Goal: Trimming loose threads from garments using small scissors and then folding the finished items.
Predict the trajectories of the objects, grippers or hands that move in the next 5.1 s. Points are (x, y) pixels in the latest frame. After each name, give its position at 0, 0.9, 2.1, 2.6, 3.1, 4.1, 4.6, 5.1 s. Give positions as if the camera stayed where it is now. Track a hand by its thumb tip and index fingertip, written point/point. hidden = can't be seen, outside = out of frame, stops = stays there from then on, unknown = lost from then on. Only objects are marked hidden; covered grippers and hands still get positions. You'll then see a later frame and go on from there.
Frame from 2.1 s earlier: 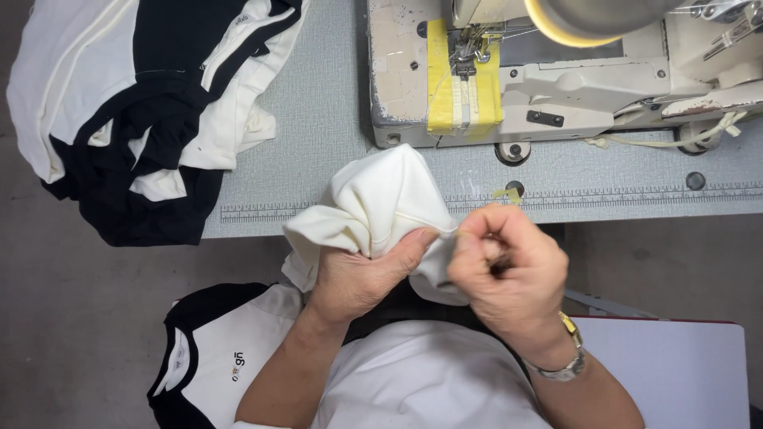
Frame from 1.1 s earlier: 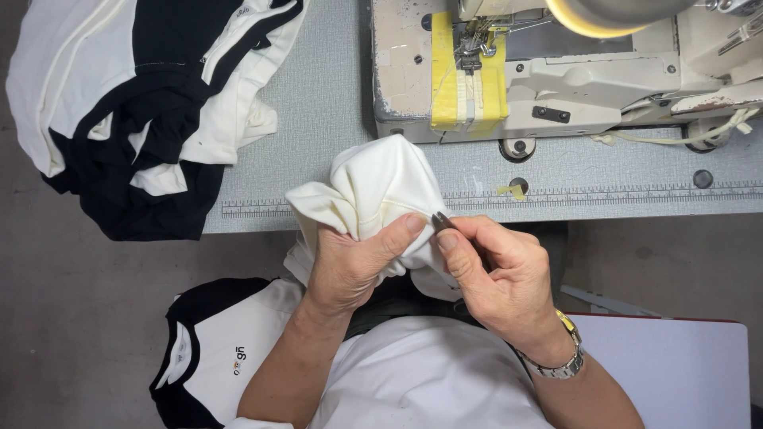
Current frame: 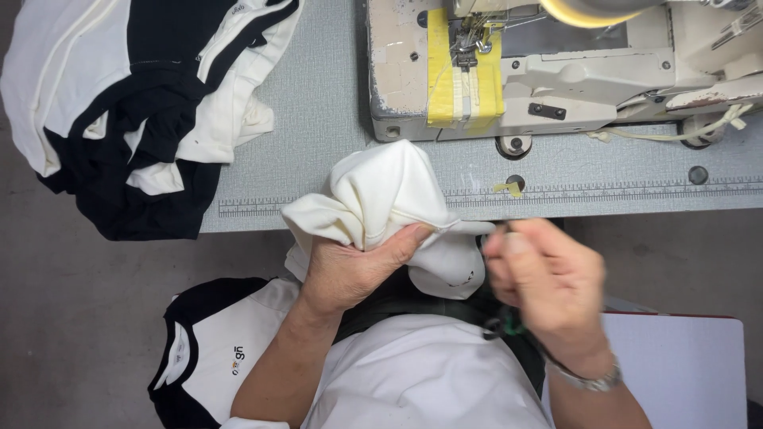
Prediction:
white shirt with black sleeves and small logo: (384, 214) outside (463, 259) (461, 188) (449, 193) (432, 172) (458, 163) (440, 174)
small dark scissors: (503, 280) hidden (576, 362) stops
left hand: (428, 228)/(395, 182) outside (457, 134)/(385, 177) (415, 38)/(411, 70) (402, 1)/(394, 28) (433, 41)/(413, 47) outside (327, 172)/(313, 95)
right hand: (514, 242)/(493, 253) (589, 320)/(596, 307) (584, 209)/(603, 196) (531, 71)/(540, 64) (525, 64)/(548, 62) (525, 135)/(515, 107) (559, 55)/(583, 74) (523, 172)/(532, 147)

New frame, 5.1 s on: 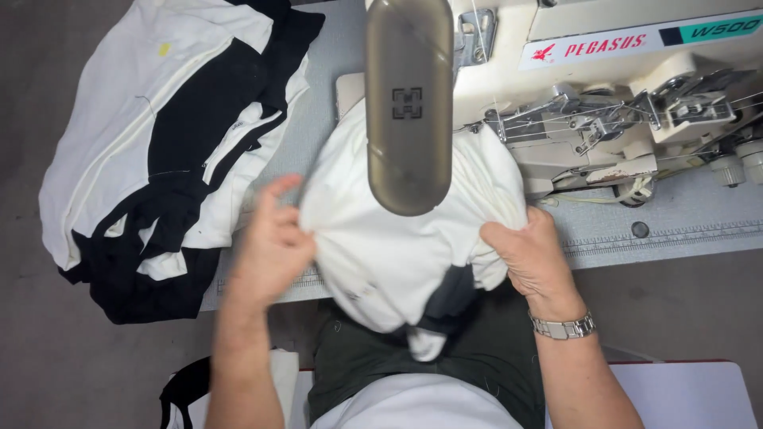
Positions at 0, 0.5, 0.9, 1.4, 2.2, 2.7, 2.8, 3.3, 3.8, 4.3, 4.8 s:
white shirt with black sleeves and small logo: (405, 238) (407, 240) (414, 239) (414, 240) (422, 240) (404, 220) (404, 221) (412, 226) (430, 232) (409, 234) (424, 222)
left hand: (307, 244)/(294, 182) (393, 127)/(387, 89) (395, 103)/(396, 95) (384, 88)/(394, 68) (403, 185)/(373, 147) (418, 202)/(420, 188) (418, 203)/(418, 190) (419, 202)/(405, 203) (425, 200)/(408, 198) (341, 231)/(333, 215) (425, 209)/(419, 168)
right hand: (478, 232)/(484, 210) (448, 191)/(466, 181) (461, 172)/(480, 168) (465, 157)/(483, 155) (462, 156)/(482, 142) (489, 138)/(494, 131) (471, 153)/(489, 134) (447, 156)/(465, 138) (468, 163)/(477, 152) (477, 221)/(478, 218) (471, 184)/(486, 168)

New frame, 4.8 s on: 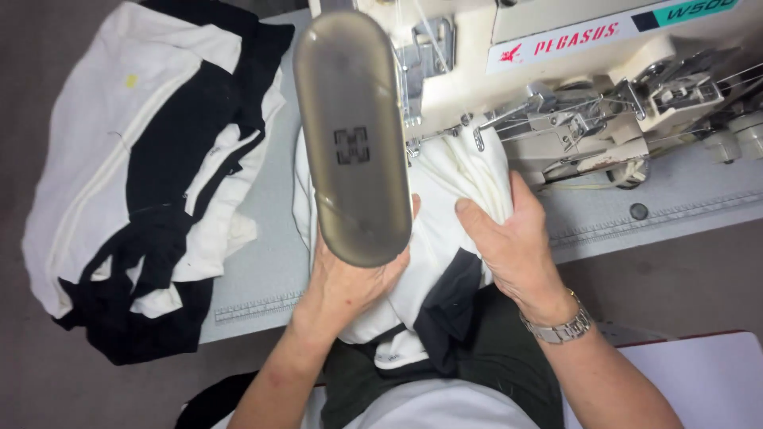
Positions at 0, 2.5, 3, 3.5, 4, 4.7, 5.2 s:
white shirt with black sleeves and small logo: (411, 244) (421, 236) (423, 236) (409, 232) (403, 235) (435, 231) (389, 234)
left hand: (410, 231)/(399, 188) (411, 230)/(410, 177) (409, 232)/(405, 178) (370, 151)/(353, 122) (377, 141)/(367, 130) (374, 116)/(369, 117) (317, 82)/(328, 74)
right hand: (455, 200)/(470, 181) (465, 198)/(473, 196) (464, 194)/(470, 189) (445, 204)/(457, 195) (452, 196)/(465, 177) (445, 181)/(457, 160) (430, 156)/(436, 129)

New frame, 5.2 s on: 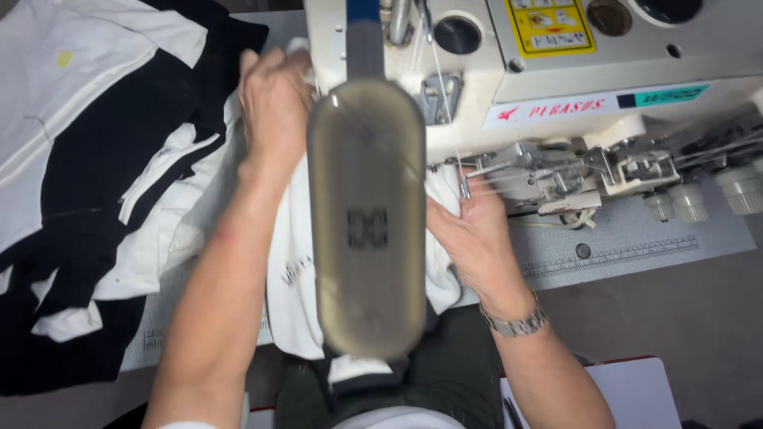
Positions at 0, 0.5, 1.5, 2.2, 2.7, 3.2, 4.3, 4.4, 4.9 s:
white shirt with black sleeves and small logo: (358, 262) (350, 283) (305, 284) (290, 296) (318, 313) (301, 315) (278, 323) (278, 322) (284, 329)
left hand: (293, 93)/(306, 86) (292, 219)/(304, 215) (317, 151)/(322, 158) (294, 200)/(297, 181) (332, 314)/(307, 263) (351, 301)/(347, 295) (336, 297)/(327, 293) (329, 287)/(322, 286) (312, 274)/(310, 275)
right hand: (410, 190)/(417, 162) (440, 215)/(440, 216) (370, 267)/(359, 253) (498, 339)/(492, 310) unknown

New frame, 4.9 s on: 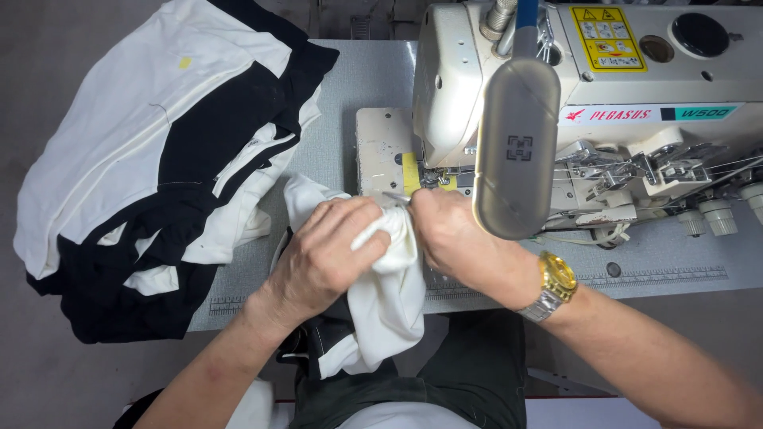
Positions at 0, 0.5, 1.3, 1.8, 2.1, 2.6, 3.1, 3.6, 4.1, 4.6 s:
white shirt with black sleeves and small logo: (358, 280) (356, 275) (359, 273) (266, 300) (351, 314) (392, 288) (404, 283) (398, 285) stops
small dark scissors: hidden (441, 245) (439, 230) (454, 324) (453, 310) (551, 285) (536, 291) (569, 330) (523, 319) (514, 300)
left hand: (385, 235)/(383, 237) (356, 233)/(343, 225) (357, 178)/(362, 188) (115, 228)/(138, 164) (357, 237)/(365, 229) (447, 285)/(412, 230) (449, 281)/(415, 236) (456, 287)/(417, 242) (450, 299)/(417, 257) (449, 300)/(424, 264)
right hand: (419, 215)/(427, 212) (444, 235)/(442, 245) (398, 216)/(409, 229) (399, 314)/(416, 324) (410, 296)/(406, 282) (470, 276)/(467, 268) (463, 273)/(469, 255) (521, 276)/(484, 281) (472, 292)/(458, 300) (472, 292)/(459, 304)

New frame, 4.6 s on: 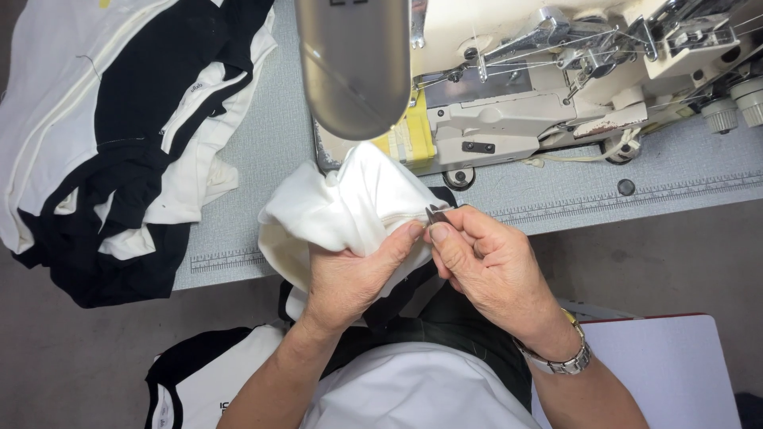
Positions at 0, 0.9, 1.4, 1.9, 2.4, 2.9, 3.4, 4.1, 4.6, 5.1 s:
white shirt with black sleeves and small logo: (352, 226) (366, 237) (359, 244) (359, 234) (349, 239) (349, 228) stops
small dark scissors: (444, 232) (510, 225) (511, 231) (494, 237) (458, 235) (454, 259) (448, 250) (415, 260) (414, 248) (415, 250)
left hand: (413, 239)/(386, 202) (358, 167)/(364, 156) (372, 223)/(369, 174) (388, 223)/(378, 172) (388, 247)/(377, 223) (384, 238)/(373, 204) (391, 251)/(379, 225) (352, 226)/(355, 200) (365, 234)/(365, 219) (367, 241)/(364, 214)
right hand: (438, 227)/(425, 242) (468, 209)/(458, 217) (460, 222)/(459, 230) (448, 209)/(453, 202) (402, 229)/(408, 236) (415, 227)/(406, 243) (409, 231)/(416, 249) (410, 258)/(403, 249) stops

